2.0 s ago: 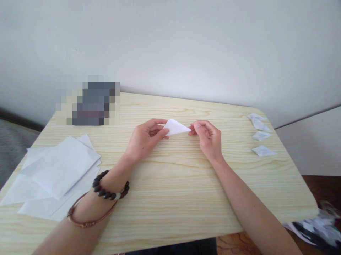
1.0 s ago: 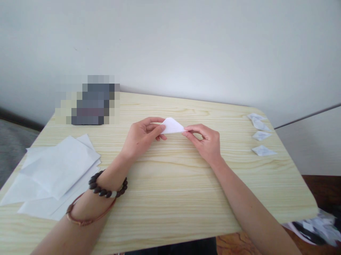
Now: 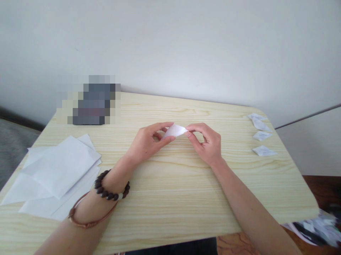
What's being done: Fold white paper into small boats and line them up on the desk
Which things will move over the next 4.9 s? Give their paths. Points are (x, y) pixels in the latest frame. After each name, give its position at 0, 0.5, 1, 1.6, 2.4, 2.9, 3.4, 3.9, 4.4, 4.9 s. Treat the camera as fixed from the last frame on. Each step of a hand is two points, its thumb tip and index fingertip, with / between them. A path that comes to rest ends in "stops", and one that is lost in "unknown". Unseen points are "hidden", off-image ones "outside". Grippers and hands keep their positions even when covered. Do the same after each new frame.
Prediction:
folded white paper: (175, 130) (179, 130) (178, 131) (176, 129) (171, 132) (177, 131) (172, 134) (173, 135) (173, 136) (172, 139)
left hand: (176, 137)/(173, 125) (177, 140)/(175, 127) (175, 139)/(175, 126) (171, 137)/(177, 121) (167, 135)/(172, 121) (171, 135)/(168, 133) (168, 135)/(175, 127) (173, 136)/(174, 123) (167, 135)/(175, 125) (173, 132)/(174, 127)
right hand: (187, 134)/(185, 129) (180, 138)/(179, 135) (181, 137)/(178, 136) (178, 136)/(174, 125) (175, 138)/(169, 124) (181, 136)/(179, 124) (178, 135)/(172, 127) (184, 135)/(173, 131) (185, 136)/(172, 132) (183, 139)/(172, 135)

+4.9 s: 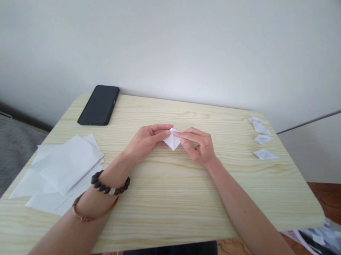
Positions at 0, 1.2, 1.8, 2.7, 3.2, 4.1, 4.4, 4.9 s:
folded white paper: (173, 140) (172, 142) (172, 145) (173, 149) (175, 148) (174, 146) (174, 145) (172, 144)
left hand: (173, 133)/(175, 128) (172, 132)/(171, 131) (173, 135)/(172, 135) (175, 137)/(173, 138) (176, 139)/(177, 138) (174, 136)/(176, 136) stops
right hand: (183, 140)/(172, 136) (183, 139)/(178, 137) (180, 143)/(176, 138) (179, 145)/(175, 143) (180, 144)/(179, 143) (181, 142)/(181, 140) stops

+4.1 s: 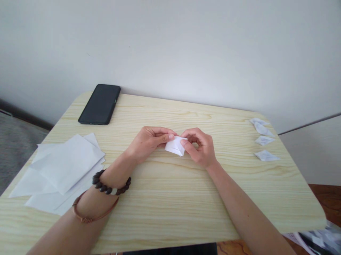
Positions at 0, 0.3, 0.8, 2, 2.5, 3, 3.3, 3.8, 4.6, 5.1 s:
folded white paper: (176, 146) (175, 145) (173, 144) (177, 138) (177, 137) (174, 138) (174, 140) (176, 141) (180, 140) (182, 138)
left hand: (176, 137)/(177, 136) (177, 137)/(177, 136) (176, 135)/(176, 135) (177, 137)/(178, 136) (179, 138)/(178, 136) (181, 142)/(178, 138) (181, 143)/(178, 139) (180, 145)/(179, 143) (181, 139)/(181, 141) (178, 140)/(181, 138)
right hand: (182, 143)/(182, 140) (181, 143)/(183, 140) (179, 141)/(182, 140) (183, 136)/(188, 137) (183, 135)/(186, 134) (182, 136)/(186, 134) (180, 138)/(181, 136) (180, 137)/(180, 138) (183, 134)/(183, 137) (186, 131)/(185, 135)

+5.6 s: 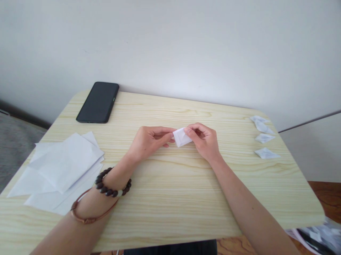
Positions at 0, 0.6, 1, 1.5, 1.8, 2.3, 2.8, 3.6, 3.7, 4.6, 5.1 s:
folded white paper: (182, 137) (182, 137) (182, 138) (181, 138) (178, 136) (177, 138) (173, 130) (175, 138) stops
left hand: (177, 136)/(179, 133) (178, 135)/(176, 135) (177, 134)/(177, 134) (180, 137)/(177, 134) (180, 144)/(176, 146) (178, 145)/(177, 147) (177, 137)/(173, 139) (174, 141)/(175, 128) (173, 146)/(176, 134) (171, 141)/(171, 140) (172, 141)/(171, 141)
right hand: (185, 130)/(185, 133) (185, 131)/(186, 134) (185, 132)/(185, 135) (184, 131)/(185, 135) (183, 131)/(183, 136) (181, 132)/(181, 136) (181, 133)/(182, 139) (181, 139)/(186, 145) (181, 140)/(185, 144) (177, 149)/(175, 142) (177, 143)/(174, 143)

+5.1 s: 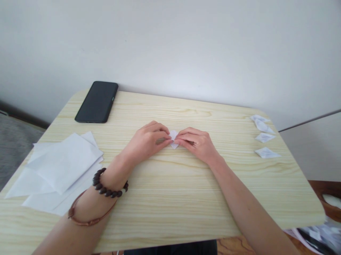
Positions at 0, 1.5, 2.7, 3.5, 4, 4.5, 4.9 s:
left hand: (172, 141)/(171, 141) (167, 134)/(169, 137) (167, 134)/(164, 134) (169, 136)/(169, 129) (172, 136)/(170, 132) (174, 136)/(173, 139) (178, 143)/(172, 143)
right hand: (177, 143)/(174, 142) (178, 136)/(180, 139) (175, 132)/(180, 138) (176, 132)/(180, 134) (176, 136)/(178, 141) (177, 137)/(180, 146) (176, 139)/(178, 147)

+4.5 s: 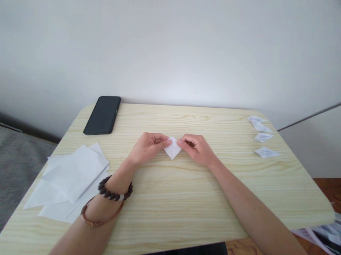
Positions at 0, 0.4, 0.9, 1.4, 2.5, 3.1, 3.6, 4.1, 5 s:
folded white paper: (172, 147) (170, 149) (173, 145) (171, 139) (172, 146) (172, 150) (171, 151) (168, 147) (169, 151)
left hand: (174, 142)/(174, 144) (178, 148)/(173, 148) (173, 139)/(172, 144) (170, 140)/(170, 130) (170, 141)/(172, 140) (171, 143)/(172, 142) (171, 142)/(172, 144) (169, 139)/(169, 141) (162, 148)/(168, 150)
right hand: (177, 142)/(181, 150) (176, 144)/(179, 152) (178, 141)/(177, 143) (179, 143)/(176, 138) (178, 146)/(176, 144) (176, 146)/(175, 145) (174, 146)/(174, 144) (175, 147)/(173, 146) (180, 150)/(172, 152)

